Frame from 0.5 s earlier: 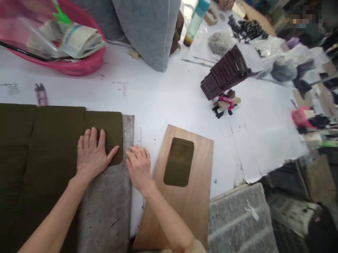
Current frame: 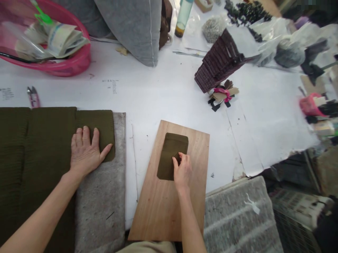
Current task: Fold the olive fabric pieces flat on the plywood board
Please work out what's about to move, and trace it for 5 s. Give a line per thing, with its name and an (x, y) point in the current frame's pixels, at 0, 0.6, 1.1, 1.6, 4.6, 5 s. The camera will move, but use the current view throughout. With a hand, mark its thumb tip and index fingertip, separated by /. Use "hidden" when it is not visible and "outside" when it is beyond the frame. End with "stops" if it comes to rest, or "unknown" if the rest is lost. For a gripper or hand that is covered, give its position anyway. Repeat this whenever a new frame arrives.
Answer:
olive fabric pocket piece: (171, 162) (171, 164) (171, 165) (174, 168) (178, 167) (177, 163)
left hand: (109, 144)/(97, 129) (109, 145)/(97, 130) (109, 144)/(97, 130) (127, 156)/(121, 139) (164, 169)/(171, 165) (167, 176)/(171, 172)
right hand: (176, 158)/(178, 155) (177, 158)/(176, 158) (176, 157)/(175, 158) (183, 173)/(184, 170) (181, 171)/(179, 161) (179, 178)/(175, 171)

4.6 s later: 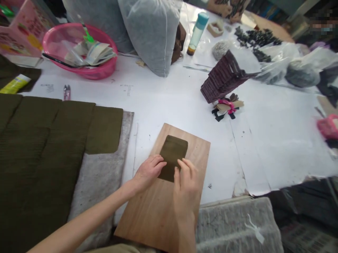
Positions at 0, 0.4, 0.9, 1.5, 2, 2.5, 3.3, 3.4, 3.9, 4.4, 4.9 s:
left hand: (160, 167)/(167, 165) (162, 176)/(167, 173) (162, 175)/(167, 172) (164, 159)/(169, 155) (166, 147)/(168, 147) (164, 145)/(168, 146) (159, 148)/(164, 147) (159, 149)/(165, 148) (163, 155)/(163, 155) stops
right hand: (175, 170)/(175, 161) (174, 181)/(170, 173) (173, 178)/(172, 171) (169, 167)/(172, 157) (163, 169)/(168, 158) (160, 171)/(165, 158) (167, 174)/(173, 161) (169, 174)/(174, 162) (176, 157)/(176, 154) (172, 156)/(174, 155) (177, 160)/(179, 153)

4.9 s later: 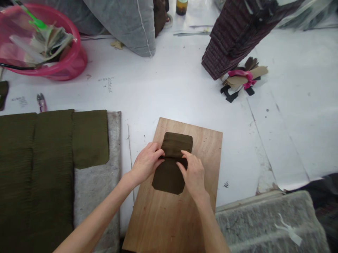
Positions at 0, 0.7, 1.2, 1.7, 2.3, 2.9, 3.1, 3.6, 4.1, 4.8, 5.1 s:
left hand: (163, 159)/(163, 158) (163, 164)/(155, 171) (162, 166)/(153, 173) (159, 157)/(157, 162) (159, 155)/(157, 160) (162, 163)/(165, 157) (163, 163)/(162, 162) (164, 162)/(155, 167) (162, 162)/(158, 163) (162, 161)/(158, 162) (162, 159)/(158, 160)
right hand: (180, 161)/(182, 153) (186, 166)/(191, 155) (186, 165)/(191, 155) (173, 169)/(169, 164) (175, 163)/(173, 158) (174, 163)/(173, 165) (177, 165)/(178, 160) (184, 164)/(188, 156) (185, 165)/(190, 157) (184, 161)/(187, 156) (185, 159)/(187, 158)

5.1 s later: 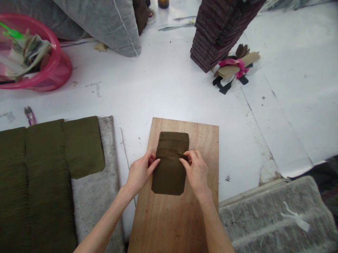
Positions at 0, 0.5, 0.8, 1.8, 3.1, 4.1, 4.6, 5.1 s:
left hand: (158, 160)/(155, 161) (158, 158)/(159, 156) (159, 158)/(159, 157) (162, 162)/(155, 167) (161, 160)/(158, 154) (160, 158)/(159, 154) (160, 157)/(159, 154) (158, 157)/(157, 152)

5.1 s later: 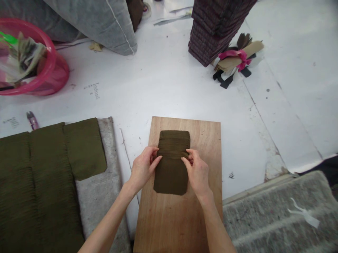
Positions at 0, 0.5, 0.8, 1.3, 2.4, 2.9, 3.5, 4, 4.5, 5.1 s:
olive fabric pocket piece: (172, 171) (172, 171) (172, 171) (171, 173) (171, 171) (164, 178) (95, 181) (87, 170) (89, 168) (89, 167)
left hand: (159, 157)/(158, 152) (160, 156)/(159, 152) (160, 156)/(160, 152) (161, 155)/(169, 151) (161, 162)/(156, 167) (156, 165)/(154, 168) (77, 173)/(76, 181) (67, 164)/(69, 170) (70, 161)/(71, 166) (72, 161)/(69, 164)
right hand: (184, 156)/(186, 152) (185, 155)/(186, 152) (184, 154)/(186, 153) (184, 161)/(186, 156) (186, 160)/(189, 150) (175, 173)/(179, 178) (104, 170)/(112, 174) (98, 159)/(103, 163) (102, 156)/(107, 160) (103, 155)/(107, 155)

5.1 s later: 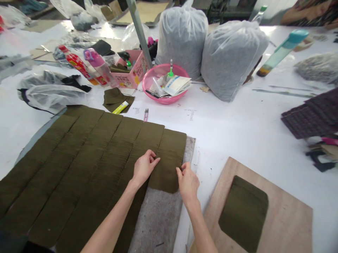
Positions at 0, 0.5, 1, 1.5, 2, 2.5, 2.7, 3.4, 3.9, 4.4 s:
left hand: (159, 158)/(155, 159) (159, 157)/(159, 155) (159, 157)/(166, 149) (159, 156)/(166, 152) (161, 157)/(161, 155) (163, 155)/(154, 159) (163, 155)/(154, 159) (163, 156)/(155, 158) (158, 156)/(157, 154) (161, 160)/(163, 154)
right hand: (180, 168)/(182, 169) (181, 159)/(182, 156) (182, 161)/(182, 162) (179, 163)/(181, 159) (179, 164)/(180, 161) (179, 165)/(183, 156) (180, 165)/(185, 155) (180, 165)/(188, 153) (181, 164)/(183, 158) (180, 163)/(178, 160)

